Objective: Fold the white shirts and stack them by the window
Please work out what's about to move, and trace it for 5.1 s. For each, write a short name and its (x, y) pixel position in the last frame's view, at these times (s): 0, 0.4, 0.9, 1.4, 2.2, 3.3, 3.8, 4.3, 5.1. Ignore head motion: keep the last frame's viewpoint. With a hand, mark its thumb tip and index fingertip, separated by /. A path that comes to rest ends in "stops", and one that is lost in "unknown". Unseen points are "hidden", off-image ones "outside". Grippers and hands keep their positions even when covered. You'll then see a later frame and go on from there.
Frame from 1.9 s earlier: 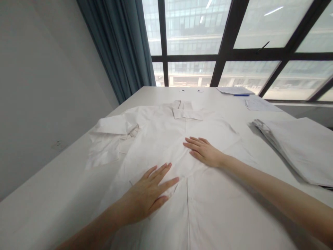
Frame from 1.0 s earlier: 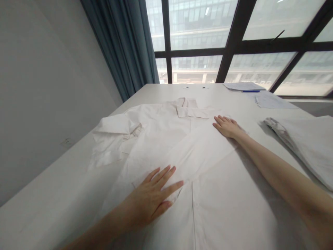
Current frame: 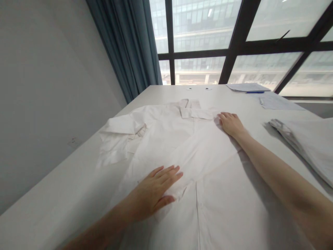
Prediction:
left hand: (174, 198)/(183, 177) (171, 186)/(177, 170) (171, 187)/(177, 170) (130, 147)/(123, 133) (195, 163)/(206, 154) (154, 132)/(158, 126) (150, 131)/(156, 124) (153, 132)/(159, 125) (153, 133)/(160, 127)
right hand: (220, 119)/(217, 116) (208, 157)/(199, 147) (243, 141)/(238, 134) (243, 140)/(238, 134) (244, 140)/(239, 135) (181, 153)/(172, 148) (288, 153)/(289, 130) (305, 170)/(286, 180) (275, 171)/(269, 161)

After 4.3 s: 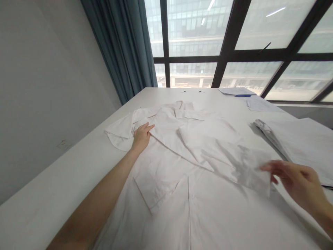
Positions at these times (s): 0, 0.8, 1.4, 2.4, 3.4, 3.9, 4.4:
white long-sleeved collared shirt: (181, 167) (180, 168) (181, 168) (181, 165) (183, 156) (183, 158) (182, 163)
left hand: (148, 132)/(154, 126) (148, 133)/(155, 127) (149, 131)/(154, 126) (176, 134)/(176, 126) (170, 117)/(165, 112) (176, 122)/(174, 118) (179, 134)/(178, 126)
right hand: (276, 159)/(264, 169) (256, 163)/(251, 155) (255, 167)/(250, 162) (220, 182)/(206, 174) (217, 188)/(202, 172) (216, 188)/(201, 171) (220, 176)/(210, 160)

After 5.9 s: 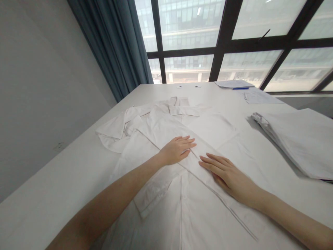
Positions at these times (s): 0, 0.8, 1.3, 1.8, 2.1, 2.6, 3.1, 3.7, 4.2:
left hand: (189, 150)/(197, 147) (189, 150)/(195, 143) (185, 143)/(187, 136) (188, 150)/(195, 144) (190, 152)/(198, 152) (187, 144)/(193, 141) (182, 144)/(190, 137) (193, 162)/(196, 147) (173, 138)/(172, 127)
right hand: (214, 174)/(198, 164) (215, 174)/(199, 161) (214, 174)/(199, 161) (214, 174)/(199, 161) (215, 173)/(199, 161) (215, 174)/(199, 161) (217, 168)/(205, 159) (213, 168)/(206, 157) (214, 172)/(201, 162)

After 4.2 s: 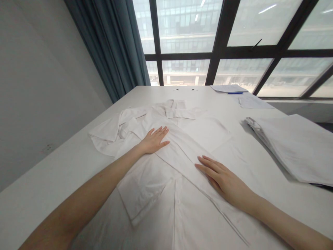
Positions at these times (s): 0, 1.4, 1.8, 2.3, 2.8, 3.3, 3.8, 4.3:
left hand: (169, 141)/(168, 130) (167, 121)/(160, 115) (166, 118)/(158, 112) (160, 114)/(157, 110) (168, 145)/(169, 135) (149, 133)/(148, 127) (132, 129)/(138, 126) (136, 134)/(142, 128)
right hand: (209, 176)/(196, 166) (211, 177)/(195, 165) (211, 177)/(195, 165) (209, 176)/(194, 164) (209, 176)/(194, 165) (210, 174)/(198, 166) (206, 198)/(208, 193) (208, 191)/(208, 194)

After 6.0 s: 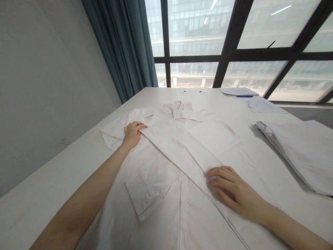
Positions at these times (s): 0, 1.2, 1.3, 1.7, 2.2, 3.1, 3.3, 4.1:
left hand: (138, 131)/(148, 128) (179, 152)/(182, 141) (178, 151)/(180, 140) (174, 146)/(175, 136) (161, 136)/(160, 128) (178, 133)/(175, 123) (174, 128)/(169, 119) (157, 117)/(159, 115)
right hand: (216, 188)/(211, 191) (212, 184)/(200, 171) (214, 182)/(202, 170) (215, 182)/(201, 170) (213, 185)/(200, 170) (215, 180)/(205, 167) stops

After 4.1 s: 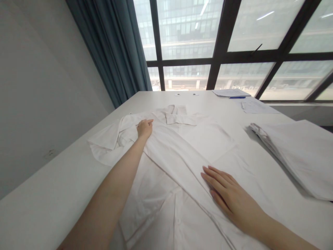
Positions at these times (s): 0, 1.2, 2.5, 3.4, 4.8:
white long-sleeved collared shirt: (172, 174) (172, 174) (171, 180) (171, 182) (172, 176)
left hand: (150, 123)/(152, 120) (160, 127)/(160, 122) (162, 155)/(165, 146) (169, 163)/(176, 155) (158, 141)/(157, 132)
right hand: (212, 191)/(201, 177) (212, 190)/(201, 175) (212, 190)/(200, 176) (209, 198)/(195, 182) (223, 155)/(218, 146)

